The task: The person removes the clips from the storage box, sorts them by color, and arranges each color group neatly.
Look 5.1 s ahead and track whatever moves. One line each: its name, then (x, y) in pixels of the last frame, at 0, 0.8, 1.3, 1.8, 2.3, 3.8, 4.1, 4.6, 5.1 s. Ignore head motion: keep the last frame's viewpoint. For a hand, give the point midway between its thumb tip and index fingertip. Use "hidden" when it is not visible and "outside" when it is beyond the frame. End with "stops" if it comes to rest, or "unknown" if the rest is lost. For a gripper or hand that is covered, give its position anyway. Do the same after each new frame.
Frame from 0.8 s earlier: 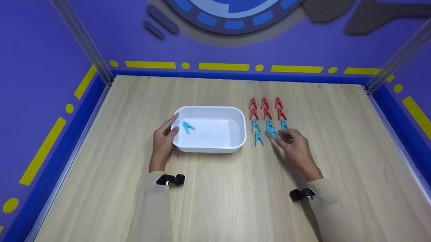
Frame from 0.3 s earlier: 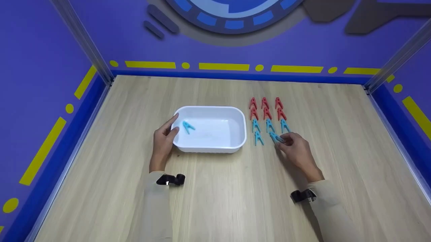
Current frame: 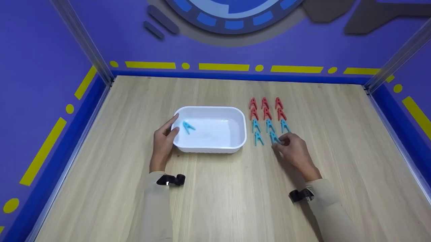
blue plastic clip: (188, 126) (188, 126) (188, 126) (188, 126) (188, 126) (188, 127) (189, 126) (191, 125) (202, 121)
right hand: (279, 145) (277, 143) (262, 130) (227, 127) (203, 132) (194, 131) (195, 131) (198, 130) (209, 128)

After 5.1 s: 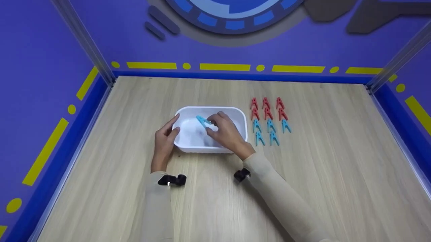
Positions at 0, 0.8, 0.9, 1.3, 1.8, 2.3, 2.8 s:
blue plastic clip: (203, 121) (243, 117) (250, 117) (268, 122) (282, 129) (288, 133) (290, 137)
right hand: (209, 128) (249, 125) (253, 125) (272, 128) (286, 137) (292, 141) (295, 144)

